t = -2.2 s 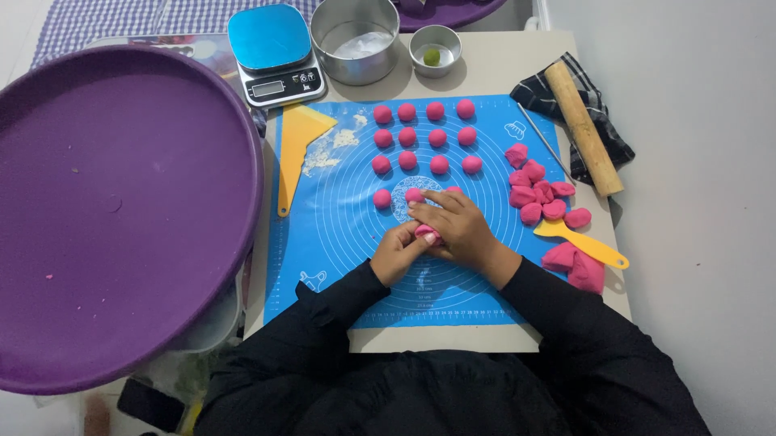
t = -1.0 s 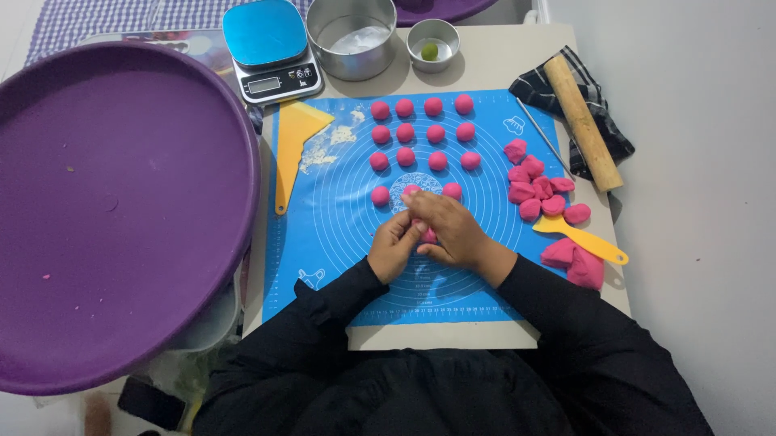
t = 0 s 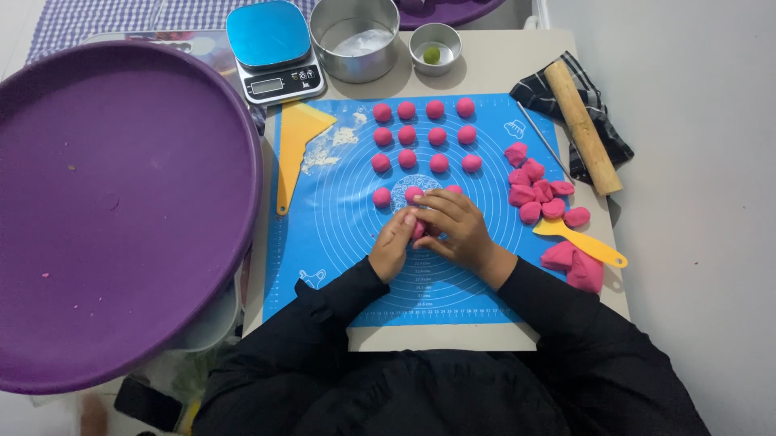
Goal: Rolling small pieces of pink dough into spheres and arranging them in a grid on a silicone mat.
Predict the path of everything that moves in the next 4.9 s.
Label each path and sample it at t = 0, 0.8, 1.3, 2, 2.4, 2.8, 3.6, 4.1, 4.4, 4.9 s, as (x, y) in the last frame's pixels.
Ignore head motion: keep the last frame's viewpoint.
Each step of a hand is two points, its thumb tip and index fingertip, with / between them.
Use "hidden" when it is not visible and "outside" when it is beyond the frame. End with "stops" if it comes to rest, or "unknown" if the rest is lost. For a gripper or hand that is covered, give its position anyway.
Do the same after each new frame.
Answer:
pink dough ball: (417, 229) (432, 219) (426, 222) (416, 227) (462, 221) (483, 271) hidden hidden hidden hidden
left hand: (411, 212)/(429, 208) (428, 228)/(434, 205) (424, 220)/(431, 213) (430, 226)/(434, 214) (428, 228)/(420, 187) (429, 227)/(430, 197) (455, 280)/(442, 215) (465, 302)/(458, 234) stops
right hand: (409, 246)/(412, 211) (429, 234)/(431, 208) (412, 246)/(413, 217) (409, 235)/(408, 217) (451, 228)/(452, 207) (476, 274)/(479, 251) (464, 246)/(482, 193) (437, 275)/(446, 219) (468, 251)/(484, 201) (442, 296)/(452, 245)

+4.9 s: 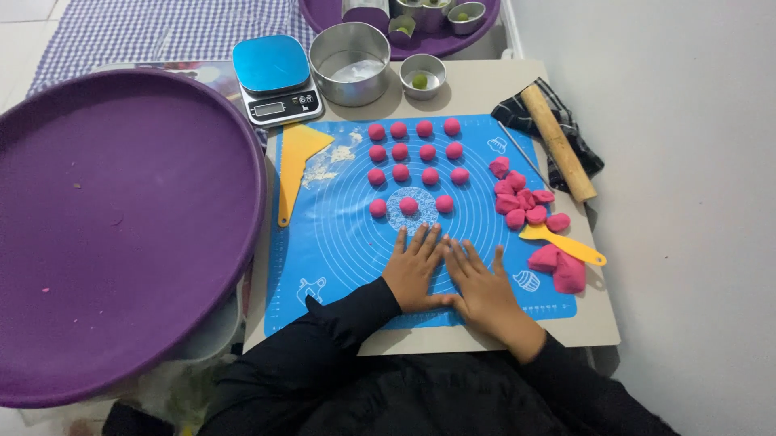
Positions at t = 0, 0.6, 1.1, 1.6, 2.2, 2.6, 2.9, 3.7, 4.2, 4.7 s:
right hand: (438, 301)/(445, 252) (480, 275)/(492, 235) (436, 278)/(444, 227) (491, 287)/(503, 246) (448, 283)/(461, 232) (474, 267)/(494, 224) (471, 323)/(483, 273) (462, 267)/(475, 221) (477, 320)/(475, 277) (459, 262)/(468, 213)

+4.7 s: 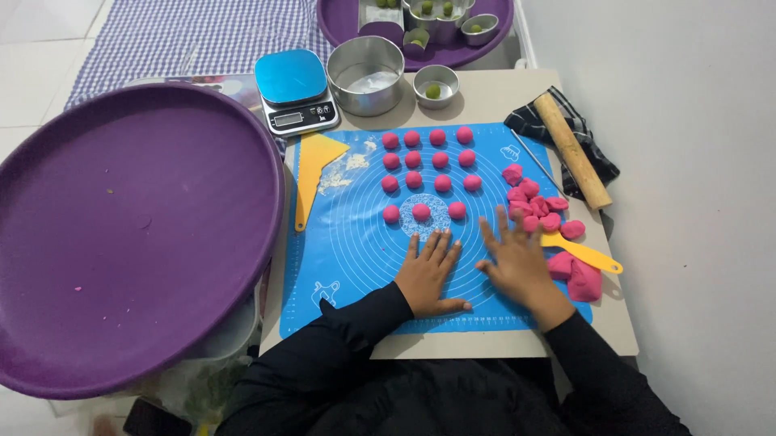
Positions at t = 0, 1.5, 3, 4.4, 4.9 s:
right hand: (472, 268)/(481, 220) (485, 335)/(480, 290) (495, 268)/(510, 223) (460, 341)/(466, 288) (488, 260)/(507, 219)

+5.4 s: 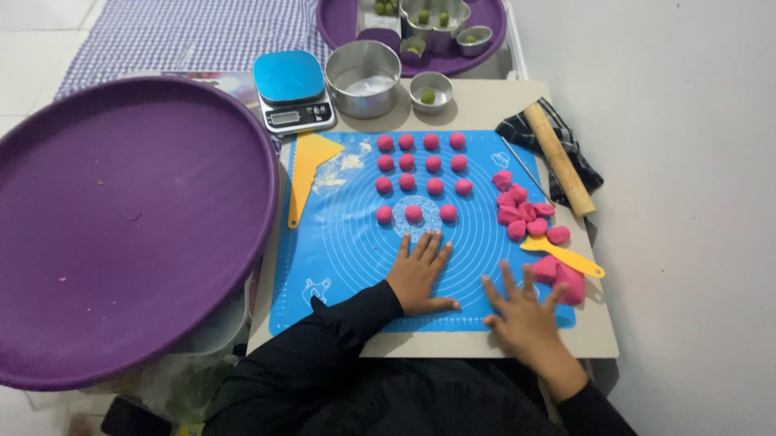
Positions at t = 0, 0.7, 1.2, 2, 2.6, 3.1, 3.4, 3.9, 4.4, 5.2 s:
pink dough ball: hidden hidden hidden (531, 308) hidden hidden hidden hidden hidden (414, 235)
left hand: (459, 308)/(450, 242) (460, 307)/(450, 246) (460, 308)/(451, 243) (459, 306)/(450, 245) (458, 306)/(450, 244) (459, 306)/(451, 243) (459, 306)/(451, 243) (458, 296)/(450, 243) (423, 237)/(423, 237) (426, 240)/(420, 227)
right hand: (481, 319)/(484, 277) (468, 267)/(484, 224) (456, 329)/(467, 275) (510, 311)/(519, 272) (456, 273)/(472, 229) (503, 309)/(508, 269) (489, 319)/(473, 293) (480, 291)/(474, 267) (407, 273)/(401, 233) (410, 244)/(413, 222)

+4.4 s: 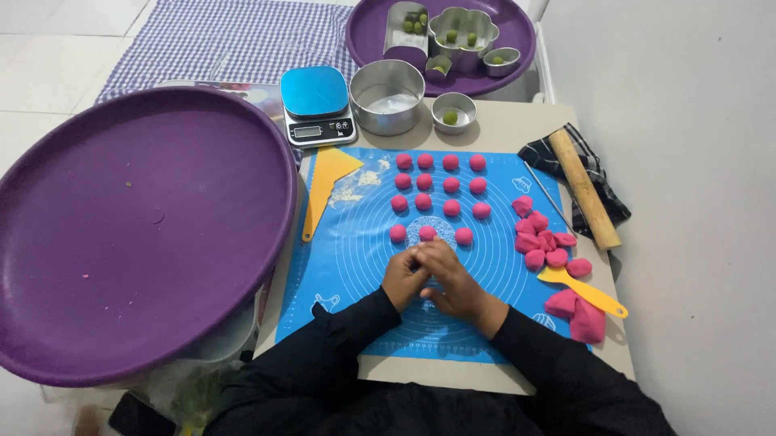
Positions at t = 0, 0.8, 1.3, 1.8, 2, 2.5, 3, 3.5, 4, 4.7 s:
left hand: (437, 259)/(437, 259) (440, 263)/(435, 248) (438, 253)/(436, 240) (435, 251)/(433, 246) (446, 268)/(434, 249) (447, 267)/(437, 246) stops
right hand: (418, 296)/(415, 255) (423, 266)/(428, 244) (423, 260)/(430, 239) (419, 260)/(425, 238) (426, 267)/(427, 239) (425, 268)/(427, 240) (421, 263)/(427, 243) stops

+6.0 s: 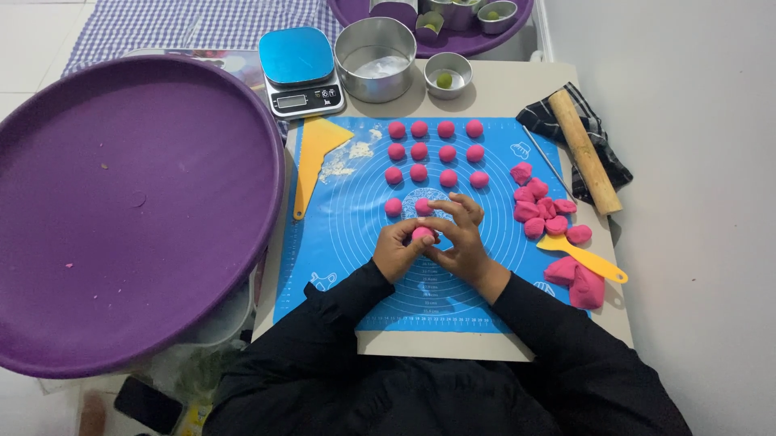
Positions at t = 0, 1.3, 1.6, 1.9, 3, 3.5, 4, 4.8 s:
pink dough ball: (423, 235) (424, 229) (426, 227) (427, 230) (438, 229) (477, 190) (487, 206) hidden
left hand: (438, 235)/(436, 236) (443, 234)/(442, 222) (426, 222)/(434, 216) (427, 220)/(434, 209) (431, 228)/(438, 214) (420, 219)/(426, 199) (415, 215)/(421, 203) (381, 203)/(384, 192)
right hand: (413, 243)/(417, 222) (416, 239)/(420, 215) (420, 237)/(423, 217) (417, 239)/(423, 219) (425, 249)/(430, 217) (461, 194)/(476, 183) (485, 214)/(486, 195) (459, 223)/(464, 198)

